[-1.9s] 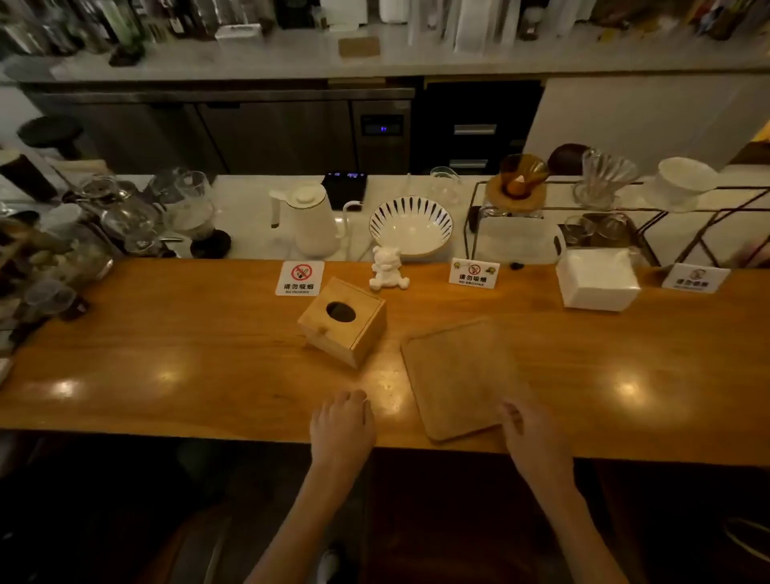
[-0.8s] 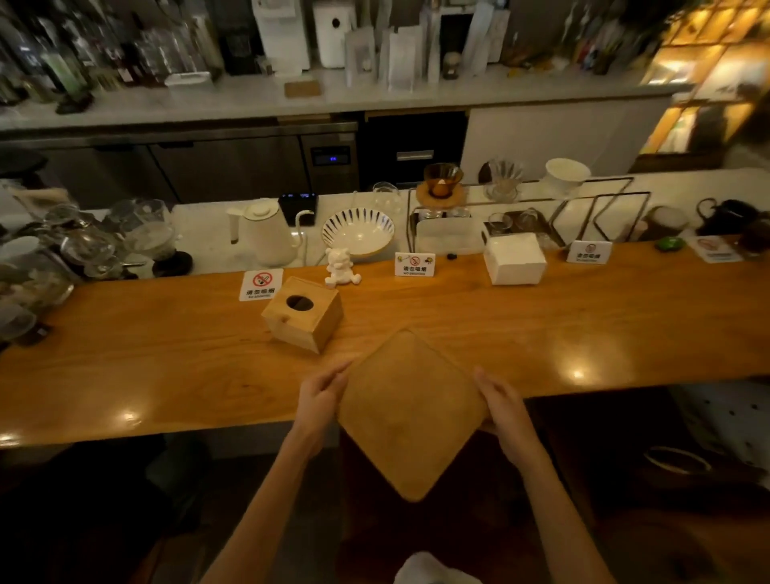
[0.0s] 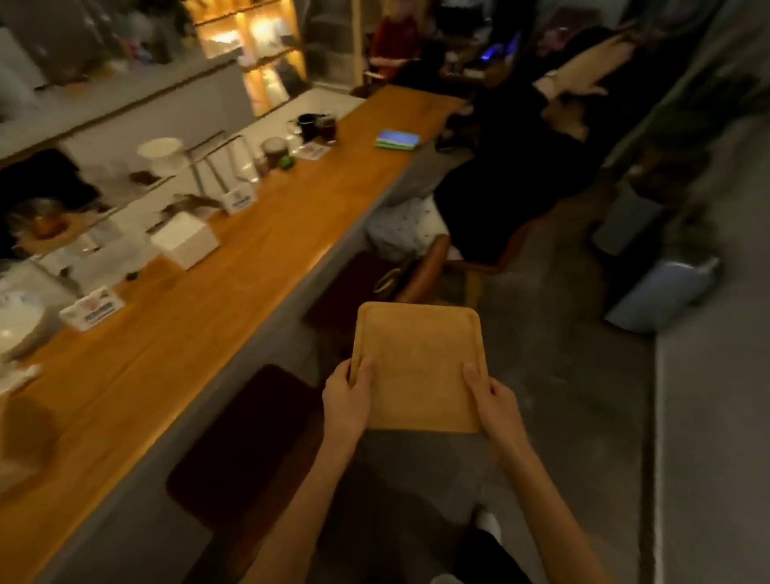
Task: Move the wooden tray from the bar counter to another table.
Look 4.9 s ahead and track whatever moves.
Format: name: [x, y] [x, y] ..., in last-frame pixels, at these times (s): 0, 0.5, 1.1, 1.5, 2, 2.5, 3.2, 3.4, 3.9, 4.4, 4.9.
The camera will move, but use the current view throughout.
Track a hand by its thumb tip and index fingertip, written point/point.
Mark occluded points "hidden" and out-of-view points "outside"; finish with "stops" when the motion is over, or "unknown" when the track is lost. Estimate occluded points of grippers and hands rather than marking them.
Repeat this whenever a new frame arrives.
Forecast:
square wooden tray: [420, 366] [722, 322] outside outside [754, 94] [668, 39] [527, 29] [501, 31] [440, 34] [401, 35] [395, 41]
left hand: [371, 355]/[364, 357] [661, 278]/[659, 287] [749, 186]/[726, 180] [755, 130]/[742, 128] [722, 83]/[712, 86] [655, 37]/[641, 48] [524, 22]/[513, 34] [502, 20]/[491, 39] [445, 31]/[435, 38] [408, 32]/[403, 38] [407, 39]/[405, 46]
right hand: [466, 365]/[463, 378] outside/[763, 334] outside outside outside [692, 31]/[685, 46] [529, 9]/[517, 18] [496, 17]/[484, 20] [433, 23]/[423, 27] [388, 28]/[380, 33] [379, 38]/[372, 43]

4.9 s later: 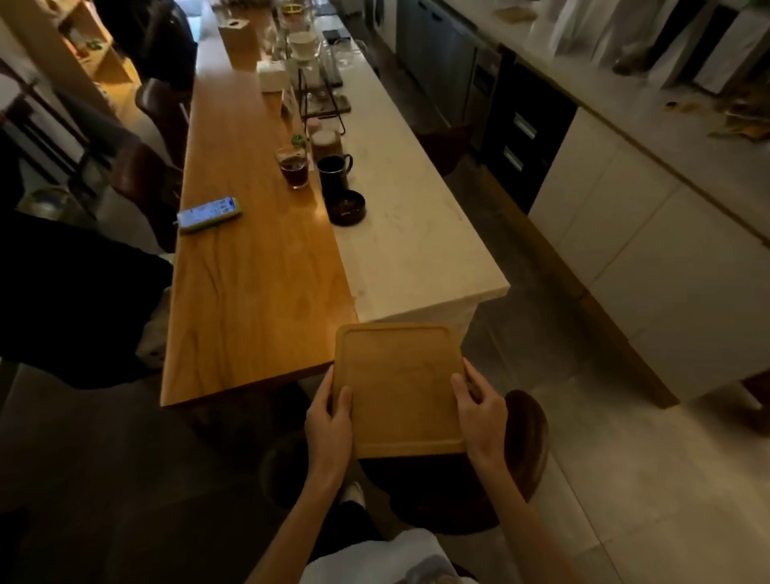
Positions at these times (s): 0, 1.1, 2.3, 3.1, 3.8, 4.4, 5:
square wooden tray: [399, 389] [226, 339] [225, 342] [223, 342] [222, 342] [222, 343] [212, 339]
left hand: [347, 385]/[331, 361] [182, 353]/[173, 341] [187, 357]/[174, 344] [202, 402]/[190, 366] [202, 401]/[190, 365] [202, 403]/[190, 367] [183, 383]/[169, 357]
right hand: [457, 375]/[464, 358] [268, 330]/[284, 311] [267, 333]/[283, 314] [276, 381]/[271, 353] [276, 380]/[272, 352] [276, 380]/[271, 352] [268, 364]/[270, 345]

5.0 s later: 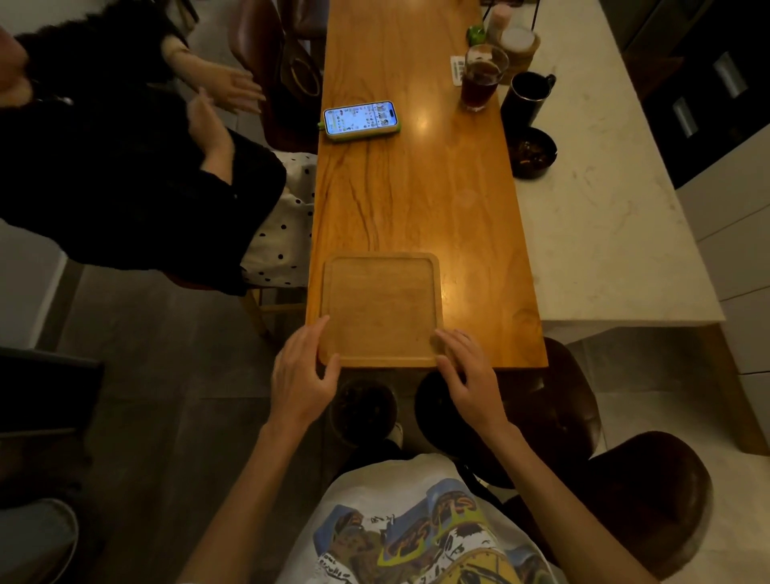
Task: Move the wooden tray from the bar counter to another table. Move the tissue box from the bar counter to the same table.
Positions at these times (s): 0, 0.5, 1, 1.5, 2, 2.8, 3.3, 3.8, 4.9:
left hand: [338, 353]/[324, 316] [335, 281]/[319, 262] [342, 341]/[326, 309] [329, 374]/[321, 348] outside outside outside outside outside
right hand: [440, 357]/[440, 330] [457, 276]/[438, 281] [438, 347]/[451, 317] [397, 370]/[401, 346] outside outside outside outside outside

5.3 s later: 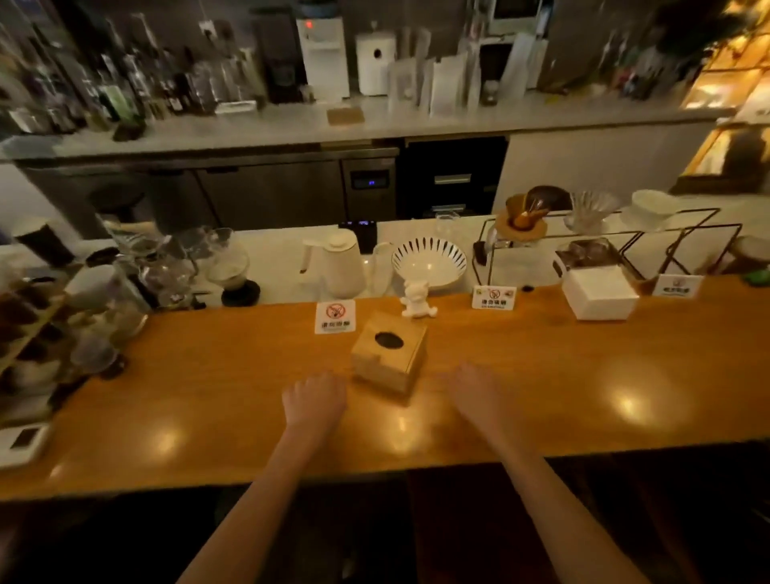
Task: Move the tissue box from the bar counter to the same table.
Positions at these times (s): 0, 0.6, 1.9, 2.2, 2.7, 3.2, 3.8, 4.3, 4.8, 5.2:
wooden tissue box: [390, 352] [391, 352] [436, 364] [513, 424] outside hidden hidden hidden hidden hidden
left hand: [338, 376]/[333, 397] [359, 356]/[355, 347] [438, 320]/[442, 329] [525, 369]/[523, 340] outside unknown
right hand: [447, 369]/[451, 380] [404, 331]/[430, 316] [457, 338]/[464, 341] [549, 410]/[554, 414] outside unknown

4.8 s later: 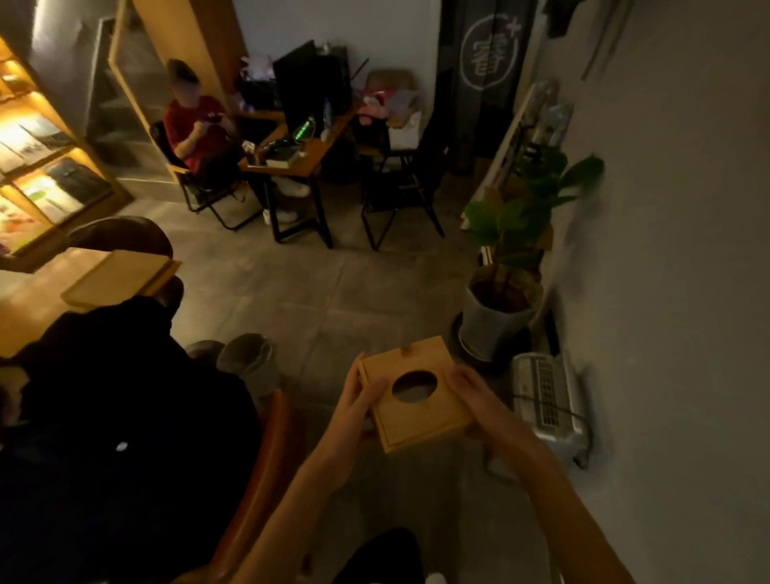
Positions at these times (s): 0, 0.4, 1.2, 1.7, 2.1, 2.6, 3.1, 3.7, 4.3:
wooden tissue box: [415, 394] [396, 240] [312, 151] [212, 148] [160, 159] [105, 181] [37, 225] [59, 249] [64, 258]
left hand: [389, 374]/[366, 352] [375, 234]/[364, 230] [305, 152]/[290, 166] [218, 148]/[193, 159] [161, 152]/[141, 171] [120, 176]/[110, 190] [61, 212]/[45, 234] [84, 236]/[57, 249] [108, 253]/[90, 261]
right hand: [448, 362]/[446, 364] [413, 224]/[412, 229] [326, 132]/[321, 145] [225, 137]/[221, 153] [165, 145]/[162, 163] [104, 169]/[98, 184] [52, 214]/[27, 229] [74, 242]/[49, 252] [77, 246]/[49, 251]

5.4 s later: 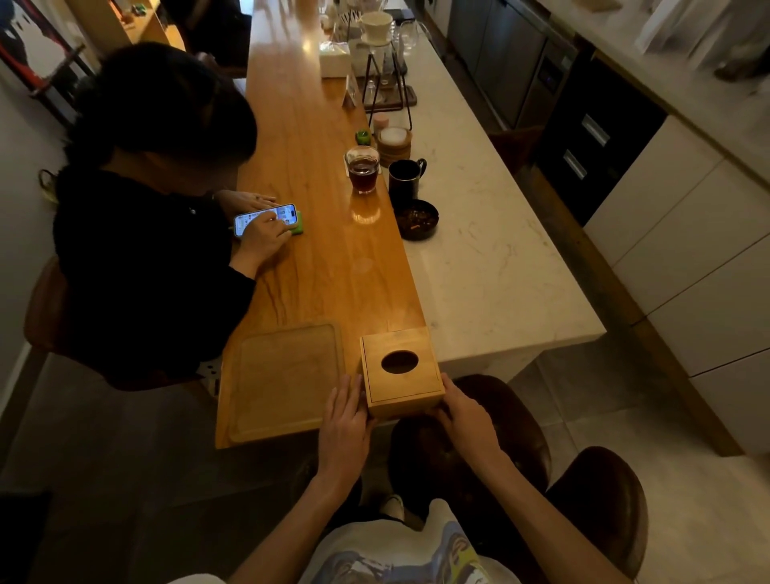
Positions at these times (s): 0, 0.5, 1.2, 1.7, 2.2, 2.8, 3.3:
left hand: [372, 422]/[372, 394] [377, 416]/[367, 367] [363, 413]/[364, 368] [367, 382]/[372, 379] [268, 233]/[261, 234] [347, 365]/[351, 355] [271, 225]/[263, 233]
right hand: [431, 410]/[429, 373] [426, 408]/[429, 363] [439, 408]/[433, 367] [452, 344]/[434, 356] [440, 349]/[422, 368] [439, 351]/[424, 371] [411, 387]/[435, 339]

